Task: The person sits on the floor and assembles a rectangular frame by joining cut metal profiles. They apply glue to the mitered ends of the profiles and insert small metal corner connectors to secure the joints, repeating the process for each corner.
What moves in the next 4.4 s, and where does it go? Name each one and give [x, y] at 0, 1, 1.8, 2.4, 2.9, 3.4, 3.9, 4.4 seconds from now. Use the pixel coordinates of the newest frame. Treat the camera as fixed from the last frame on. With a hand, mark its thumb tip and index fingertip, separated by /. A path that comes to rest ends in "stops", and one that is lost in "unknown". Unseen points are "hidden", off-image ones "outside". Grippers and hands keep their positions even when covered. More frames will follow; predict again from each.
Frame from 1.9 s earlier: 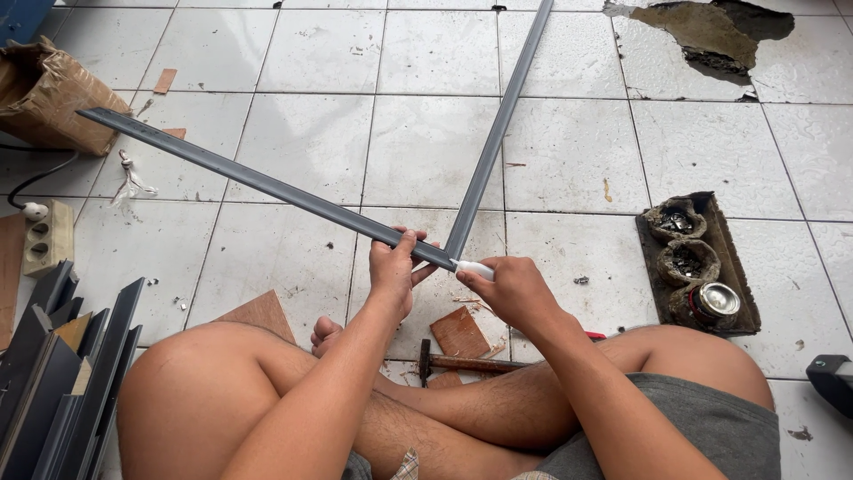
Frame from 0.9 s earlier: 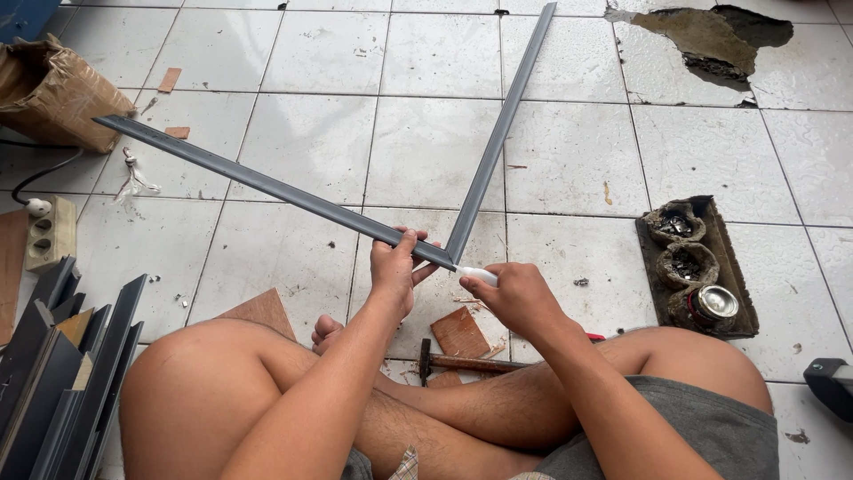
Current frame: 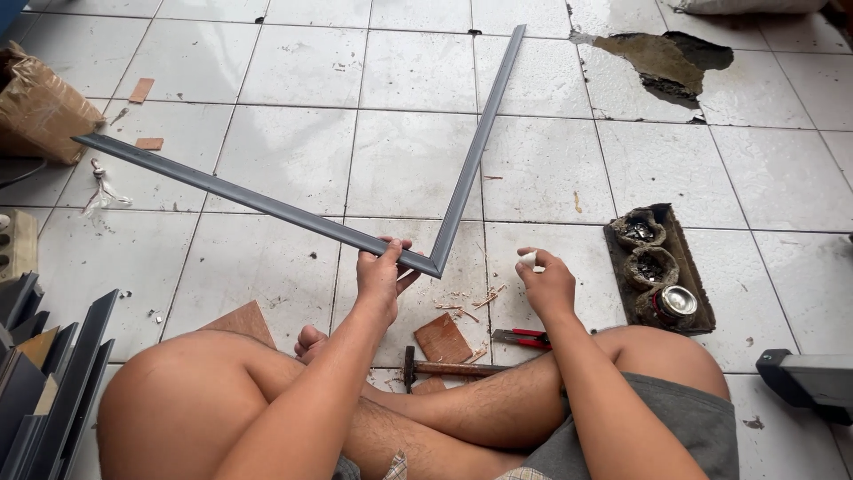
L-shaped joined frame half: [436, 264] [451, 269] [465, 267] [450, 281] [440, 280] [435, 247] stops
small white glue bottle: [529, 260] [515, 273] stops
left hand: [395, 242]/[385, 240] [407, 250]/[397, 249] [443, 242]/[447, 228] [422, 238]/[433, 245] [411, 247]/[409, 249] [425, 247]/[428, 243] [441, 263]/[429, 248] [400, 239]/[411, 268]
right hand: [522, 268]/[523, 254] [443, 268]/[441, 280] [442, 284]/[452, 249] [487, 265]/[461, 262] [471, 250]/[448, 257] [465, 240]/[449, 246] [457, 250]/[454, 245] [463, 259]/[457, 252]

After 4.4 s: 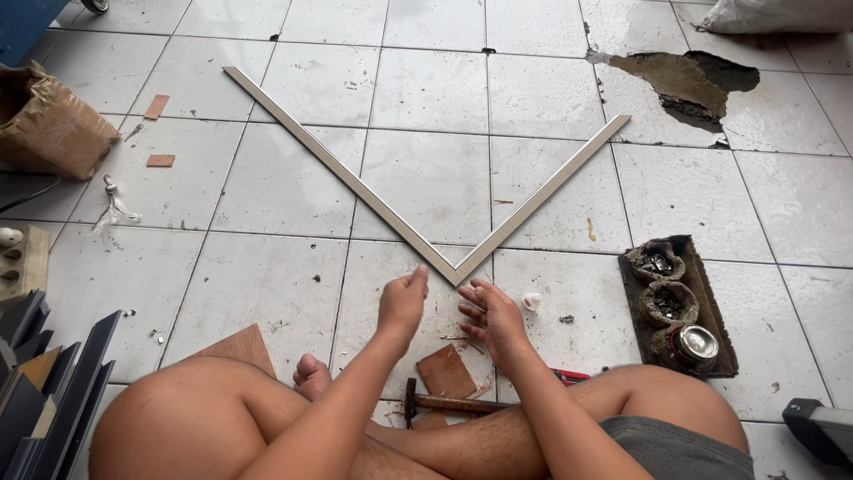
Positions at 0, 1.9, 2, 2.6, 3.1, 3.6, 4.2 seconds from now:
long beige frame profile: hidden outside outside outside [180, 324] [348, 254] [334, 184]
left hand: [415, 268]/[425, 298] outside outside outside [84, 337]/[104, 317] [325, 251]/[308, 238] [411, 301]/[403, 286]
right hand: [479, 289]/[474, 281] [464, 307]/[456, 301] unknown

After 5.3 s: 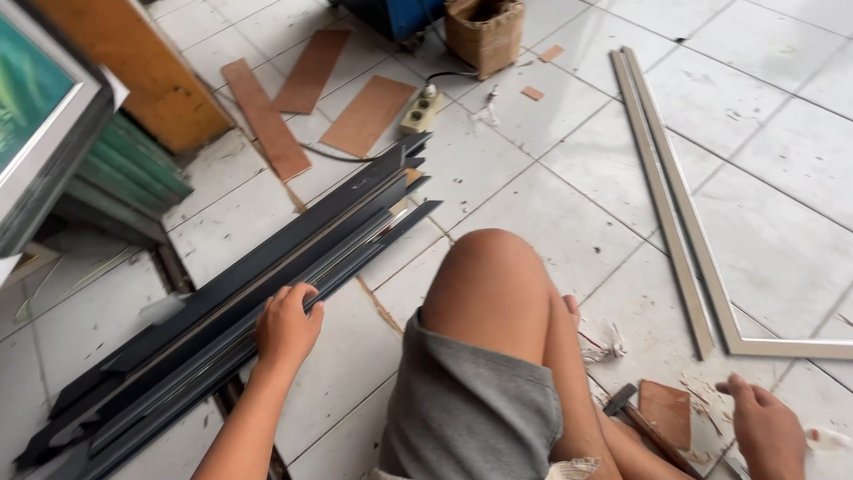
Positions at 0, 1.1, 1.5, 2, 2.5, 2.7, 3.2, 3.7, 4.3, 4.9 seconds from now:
long beige frame profile: [660, 193] [660, 193] [660, 193] [680, 189] [673, 189] [662, 191] [662, 201] [659, 199] [664, 202] [667, 202]
short beige frame profile: [304, 289] [511, 217] [801, 219] outside outside outside outside outside stops
left hand: [317, 308]/[314, 298] [622, 232]/[584, 229] [798, 336]/[833, 307] [744, 374]/[780, 344] [738, 381]/[765, 338] [726, 375]/[742, 357] [736, 384]/[747, 346] [741, 389]/[748, 335] [747, 396]/[749, 345] [749, 394]/[748, 343]
right hand: [744, 392]/[734, 399] [777, 409]/[833, 375] [748, 412]/[764, 436] [833, 423]/[819, 432] [774, 392]/[760, 403] [791, 399]/[778, 420] [813, 396]/[809, 379] [800, 384]/[778, 375] [804, 383]/[781, 373] [781, 390]/[771, 381]

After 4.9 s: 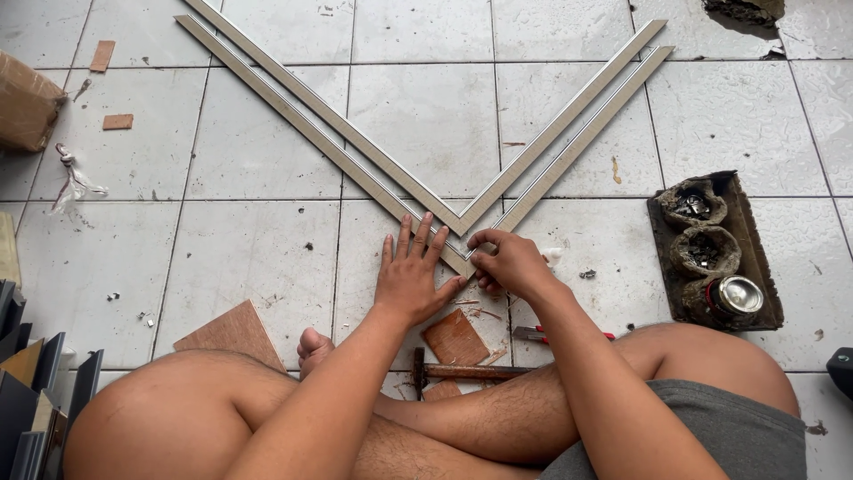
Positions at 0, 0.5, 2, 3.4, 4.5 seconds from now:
left hand: [466, 278]/[443, 231] [465, 281]/[444, 227] [456, 273]/[458, 245] [422, 250]/[433, 230] [447, 267]/[457, 250]

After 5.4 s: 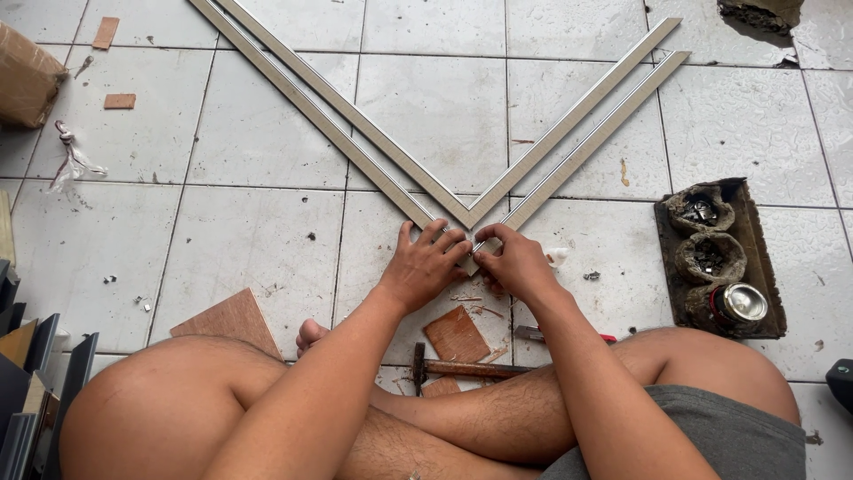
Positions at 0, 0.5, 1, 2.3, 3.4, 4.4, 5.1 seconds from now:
right hand: [481, 258]/[478, 244] [480, 258]/[478, 242] [485, 258]/[483, 238] [595, 262]/[611, 254] [488, 261]/[484, 241] [483, 261]/[515, 218] [479, 266]/[512, 220]

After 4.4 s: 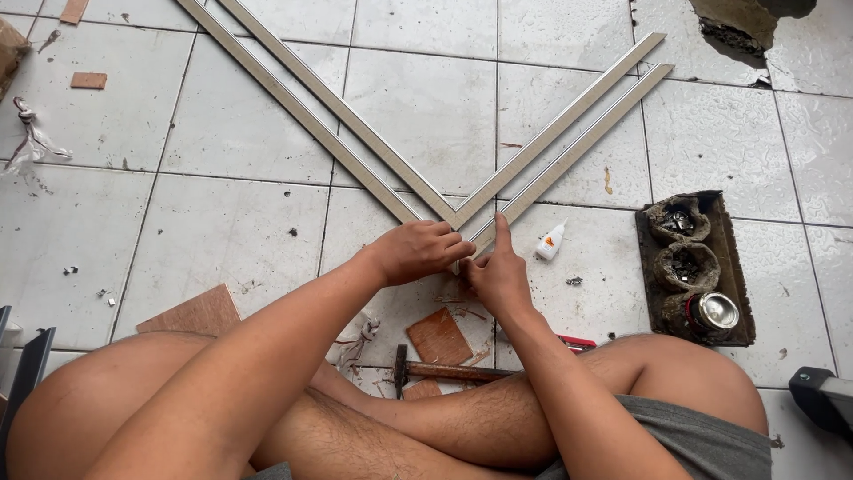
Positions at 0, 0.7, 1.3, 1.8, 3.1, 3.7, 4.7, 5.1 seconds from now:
left hand: [453, 260]/[460, 248] [447, 267]/[468, 253] [443, 266]/[469, 252] [446, 267]/[470, 263] [445, 270]/[452, 243] [452, 271]/[451, 247] stops
right hand: [469, 261]/[502, 218] [465, 265]/[498, 220] [459, 265]/[498, 222] [464, 268]/[511, 233] [477, 255]/[469, 229] [468, 259]/[460, 247] stops

